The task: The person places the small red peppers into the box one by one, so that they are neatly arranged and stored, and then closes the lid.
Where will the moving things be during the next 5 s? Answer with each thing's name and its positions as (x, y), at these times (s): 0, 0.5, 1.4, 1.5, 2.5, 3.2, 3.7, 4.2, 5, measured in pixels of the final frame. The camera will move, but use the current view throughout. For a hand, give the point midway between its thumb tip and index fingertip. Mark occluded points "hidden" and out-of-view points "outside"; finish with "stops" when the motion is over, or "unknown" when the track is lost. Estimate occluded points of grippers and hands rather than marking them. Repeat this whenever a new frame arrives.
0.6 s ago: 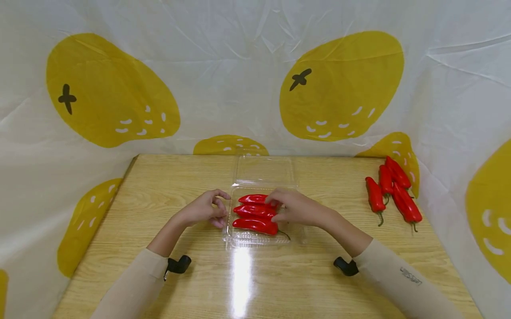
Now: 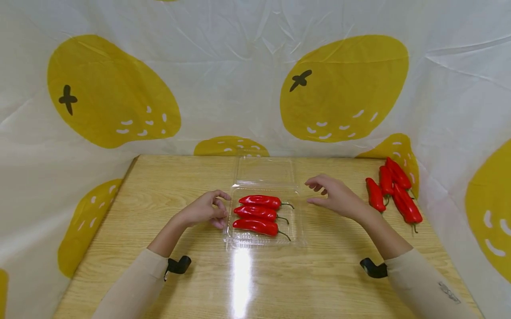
small red pepper: (374, 195) (375, 195) (375, 194) (374, 194) (373, 192) (371, 188) (358, 178) (339, 174) (293, 191)
right hand: (313, 194) (348, 183) (381, 193) (381, 195) (381, 198) (379, 193) (369, 184) (349, 180) (304, 197)

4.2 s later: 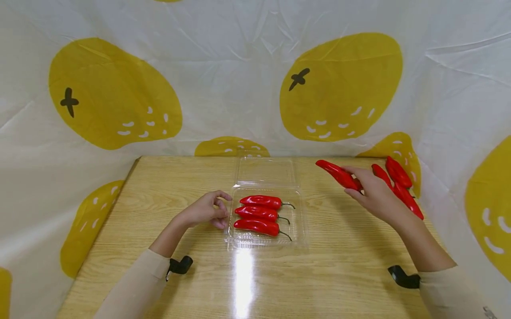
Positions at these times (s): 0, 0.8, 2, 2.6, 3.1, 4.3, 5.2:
small red pepper: (339, 175) (294, 192) (263, 229) (261, 232) (260, 233) stops
right hand: (350, 180) (305, 197) (276, 231) (273, 236) stops

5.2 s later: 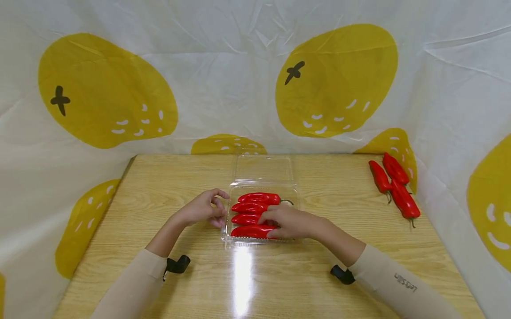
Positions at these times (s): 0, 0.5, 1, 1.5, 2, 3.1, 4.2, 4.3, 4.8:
right hand: (269, 234) (269, 233) (272, 232) (282, 219) (313, 198) (382, 164) (380, 174) stops

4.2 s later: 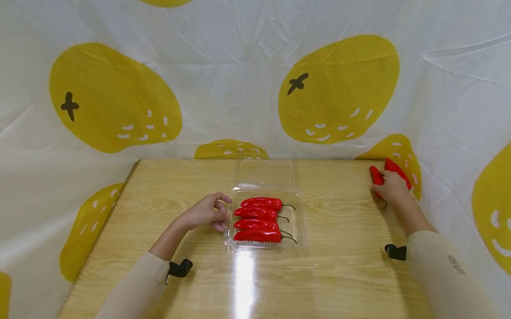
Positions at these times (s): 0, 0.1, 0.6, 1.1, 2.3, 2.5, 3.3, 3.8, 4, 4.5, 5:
small red pepper: (377, 178) (377, 178) (375, 179) (375, 178) (375, 178) (373, 175) (343, 168) (318, 171) (307, 173) (287, 183) (270, 190)
right hand: (382, 179) (383, 180) (383, 181) (383, 181) (383, 179) (381, 177) (353, 173) (327, 174) (318, 177) (298, 186) (281, 192)

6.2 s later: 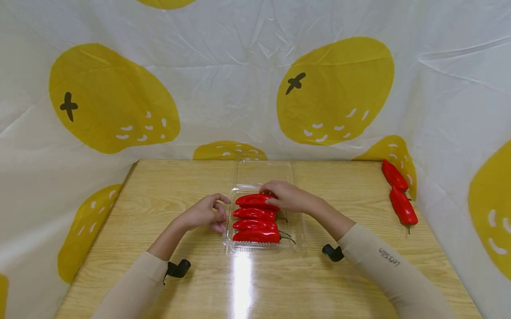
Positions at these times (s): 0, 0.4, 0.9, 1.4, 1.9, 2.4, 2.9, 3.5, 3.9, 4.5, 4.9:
right hand: (267, 199) (266, 199) (266, 200) (268, 198) (288, 188) (324, 176) (368, 177) (408, 186) (416, 200) (414, 210) (414, 212)

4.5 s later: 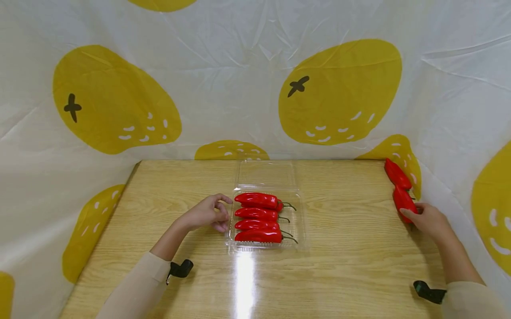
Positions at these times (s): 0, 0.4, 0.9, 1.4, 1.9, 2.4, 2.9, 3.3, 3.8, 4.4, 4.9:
plump red pepper: (405, 205) (404, 204) (400, 199) (384, 189) (359, 182) (329, 184) (296, 190) (278, 197) (263, 203) (256, 210) (255, 211)
right hand: (418, 209) (417, 210) (413, 205) (394, 194) (368, 187) (339, 190) (308, 194) (290, 200) (276, 206) (267, 211) (267, 214)

